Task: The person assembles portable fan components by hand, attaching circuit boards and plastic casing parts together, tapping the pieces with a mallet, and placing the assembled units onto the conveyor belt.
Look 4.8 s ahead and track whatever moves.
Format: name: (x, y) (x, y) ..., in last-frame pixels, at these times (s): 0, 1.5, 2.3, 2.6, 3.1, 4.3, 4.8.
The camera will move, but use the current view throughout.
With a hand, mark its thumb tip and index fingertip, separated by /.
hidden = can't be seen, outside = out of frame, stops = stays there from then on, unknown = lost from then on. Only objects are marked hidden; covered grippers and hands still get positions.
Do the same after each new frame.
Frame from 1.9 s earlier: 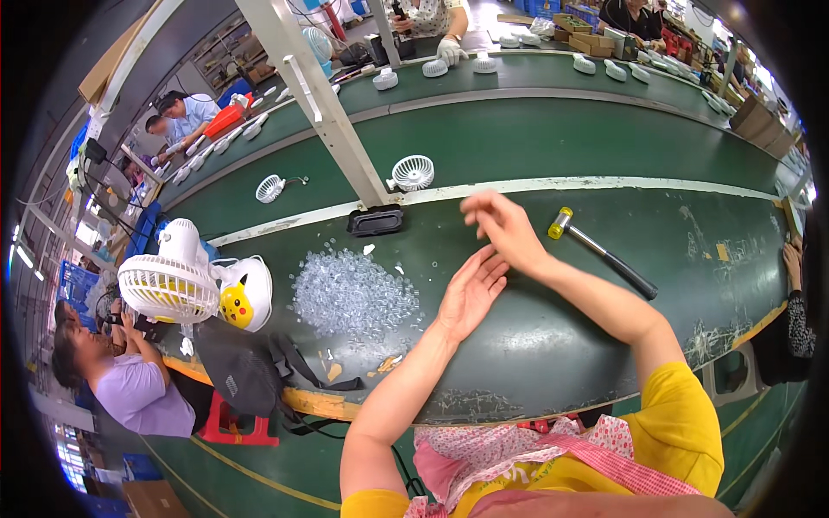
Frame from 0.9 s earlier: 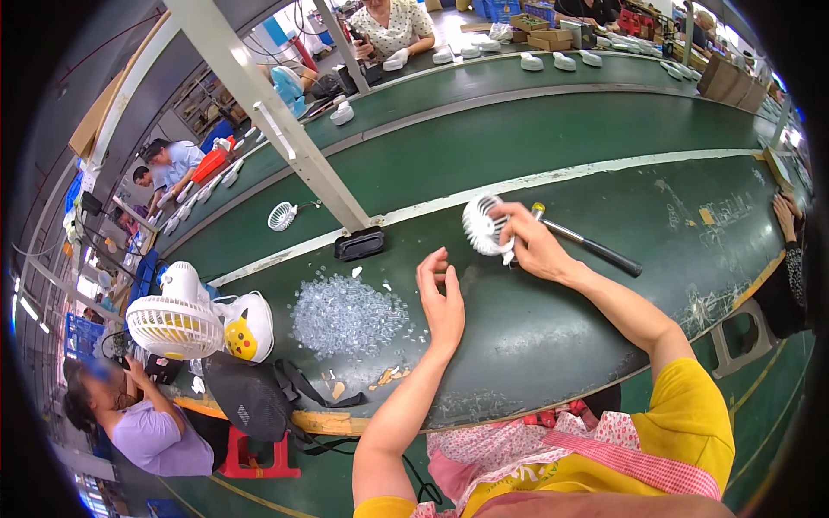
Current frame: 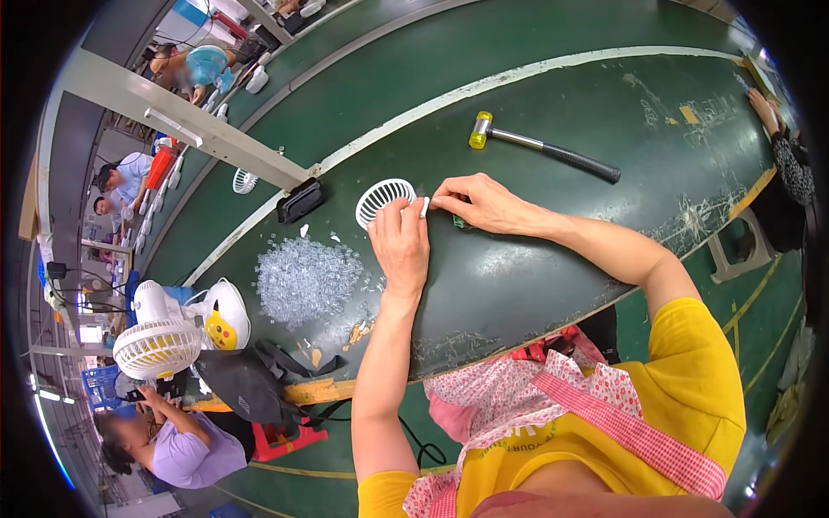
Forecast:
white fan casing with wired circuit board: (386, 207) (445, 215) (453, 206) (450, 206) (443, 223) (438, 238) (359, 123)
yellow-headed mallet with black grip: (543, 148) (543, 148) (509, 150) (529, 138) stops
left hand: (422, 214)/(420, 202) (447, 224)/(432, 203) (445, 219)/(426, 197) (334, 229)/(329, 223) (367, 205)/(364, 201) (404, 209)/(402, 198) (395, 194)/(400, 183)
right hand: (436, 204)/(435, 199) (469, 175)/(462, 163) (487, 153)/(479, 142) (462, 162)/(452, 150) (439, 188)/(436, 183) (427, 200)/(422, 195) (362, 119)/(358, 102)

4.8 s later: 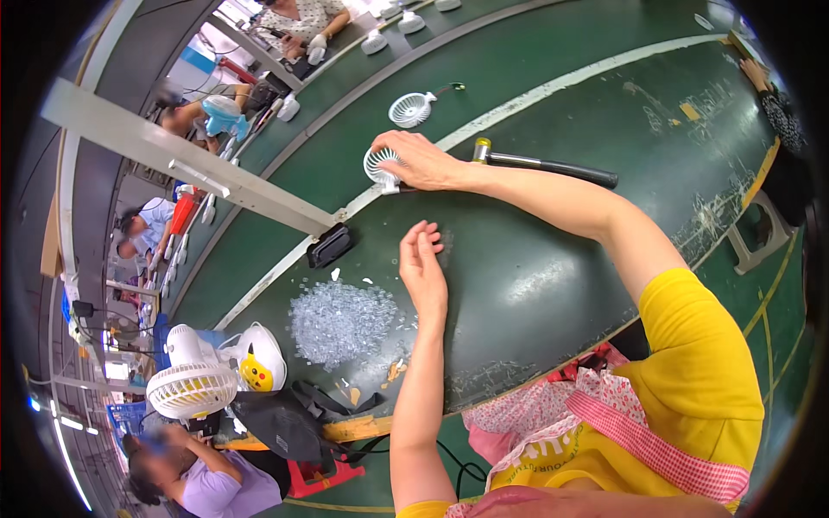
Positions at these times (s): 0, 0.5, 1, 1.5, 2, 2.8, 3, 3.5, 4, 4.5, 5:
white fan casing with wired circuit board: (411, 110) (424, 114) (438, 222) (432, 227) (424, 238) (473, 232) (476, 242) (475, 241) (473, 247) (469, 256) (463, 262)
yellow-headed mallet with black grip: (541, 164) (541, 164) (541, 164) (541, 164) (541, 164) (541, 164) (541, 164) (522, 158) (534, 177) (544, 187) (544, 187)
left hand: (424, 232)/(428, 220) (451, 233)/(440, 217) (451, 255)/(445, 224) (456, 249)/(458, 233) (448, 249)/(447, 240) (457, 250)/(439, 233) (483, 258)/(468, 238) (485, 260)/(472, 239) (380, 265)/(375, 259) (380, 285)/(374, 283) (377, 265)/(373, 261)
right hand: (386, 161)/(380, 144) (436, 122)/(433, 118) (473, 240)/(454, 218) (473, 242)/(456, 216) (472, 250)/(471, 244) (467, 201)/(465, 200) (484, 204)/(479, 195) (520, 166)/(505, 144) (511, 182)/(497, 159) (469, 221)/(465, 213) (461, 228)/(456, 220)

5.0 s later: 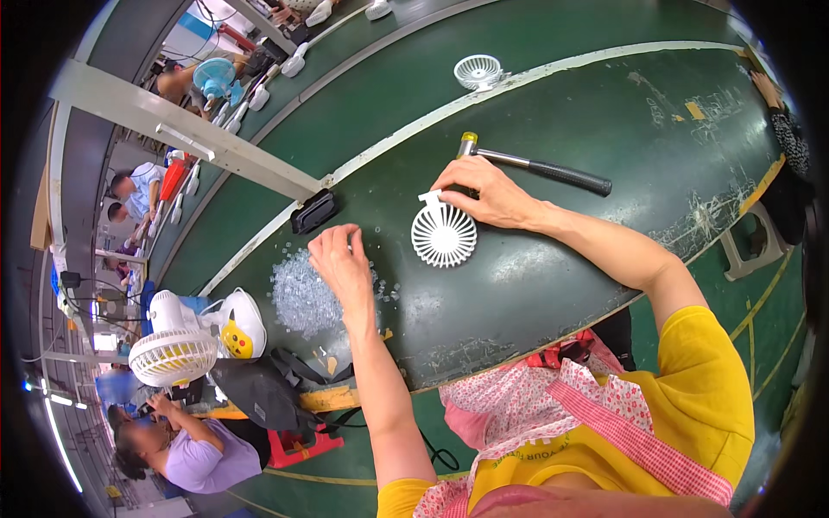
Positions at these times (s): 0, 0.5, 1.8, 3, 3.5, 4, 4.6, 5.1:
white fan casing with wired circuit board: (444, 234) (440, 243) (453, 248) (453, 80) (453, 43) stops
left hand: (357, 234)/(354, 230) (358, 234)/(354, 229) (419, 222)/(416, 210) (412, 209)/(411, 195) (387, 218)/(425, 198) (364, 226)/(418, 186) unknown
right hand: (444, 200)/(440, 191) (440, 207)/(436, 197) (444, 214)/(439, 206) (452, 94)/(450, 77) (424, 275)/(394, 247) (443, 293)/(397, 230) (450, 314)/(400, 275) (441, 317)/(394, 283)

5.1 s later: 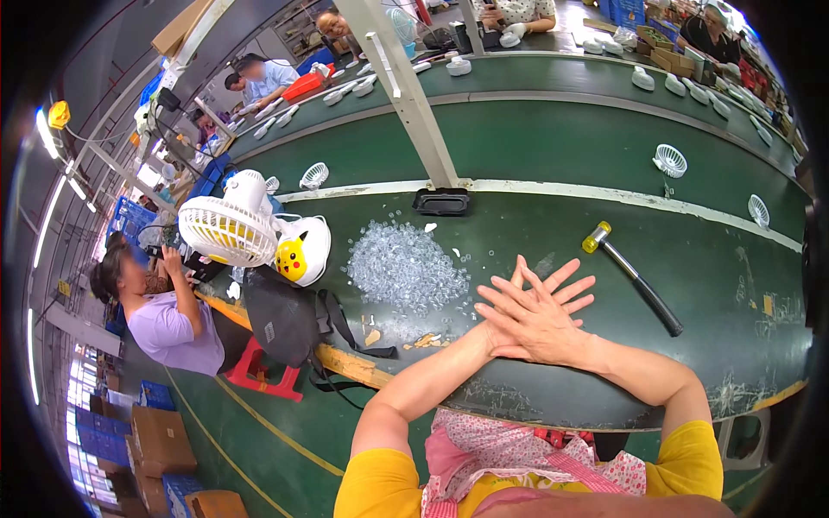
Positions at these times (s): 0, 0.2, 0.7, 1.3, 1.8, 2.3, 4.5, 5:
right hand: (496, 357)/(480, 306) (496, 356)/(479, 306) (486, 371)/(464, 327) (492, 367)/(471, 323) (504, 348)/(489, 301) (503, 350)/(489, 304) unknown

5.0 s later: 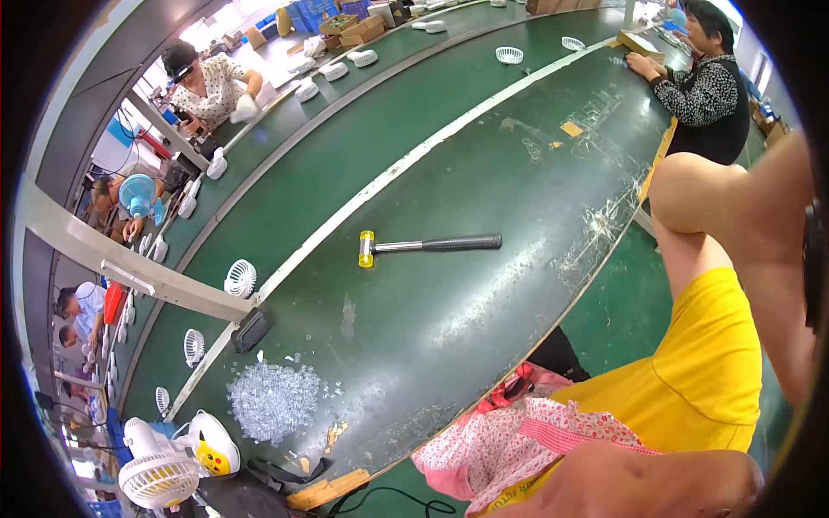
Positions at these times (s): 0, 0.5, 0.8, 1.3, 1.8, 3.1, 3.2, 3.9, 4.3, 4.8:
white fan casing with wired circuit board: (193, 346) (193, 346) (193, 346) (193, 346) (193, 346) (257, 248) (264, 248) (336, 304) (318, 314) (331, 305)

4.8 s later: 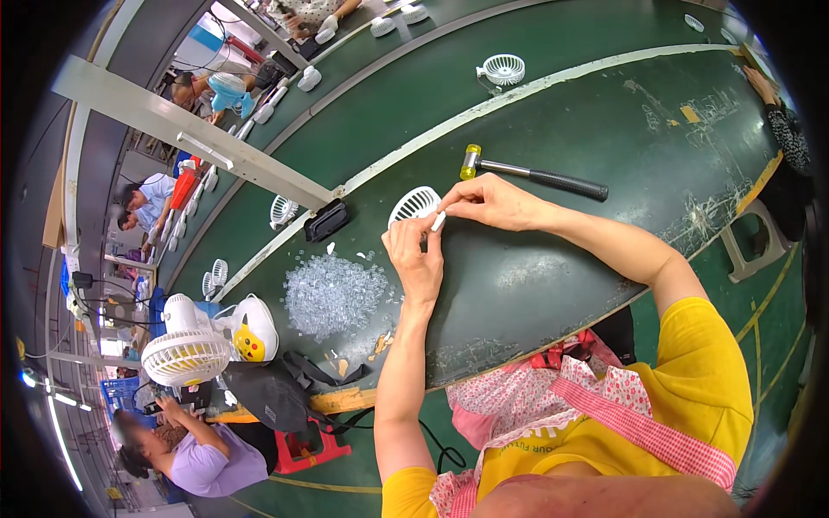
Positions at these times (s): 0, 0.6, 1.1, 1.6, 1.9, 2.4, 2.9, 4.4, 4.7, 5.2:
white fan casing with wired circuit board: (416, 211) (449, 218) (460, 228) (464, 234) (463, 238) (456, 246) (447, 255) (420, 186) (388, 132) (394, 127)
white fan casing with wired circuit board: (282, 210) (282, 210) (282, 210) (282, 210) (282, 210) (282, 210) (282, 210) (282, 210) (282, 210) (407, 113)
yellow-headed mallet with black grip: (531, 175) (531, 175) (526, 171) (505, 191) (527, 153) (536, 144) stops
left hand: (438, 226)/(433, 221) (447, 224)/(428, 208) (474, 243)/(460, 221) (478, 245)/(466, 231) (395, 239)/(382, 232) (375, 236)/(370, 235) (412, 228)/(414, 217) (395, 224)/(398, 210) (402, 222)/(406, 209) (425, 227)/(419, 211)
right hand: (450, 215)/(443, 209) (452, 188)/(455, 185) (515, 176)/(505, 157) (496, 187)/(486, 175) (492, 165)/(481, 151) (451, 211)/(449, 205) (443, 219)/(436, 211) (409, 160)/(410, 154) (404, 124)/(398, 111) (442, 135)/(437, 128)

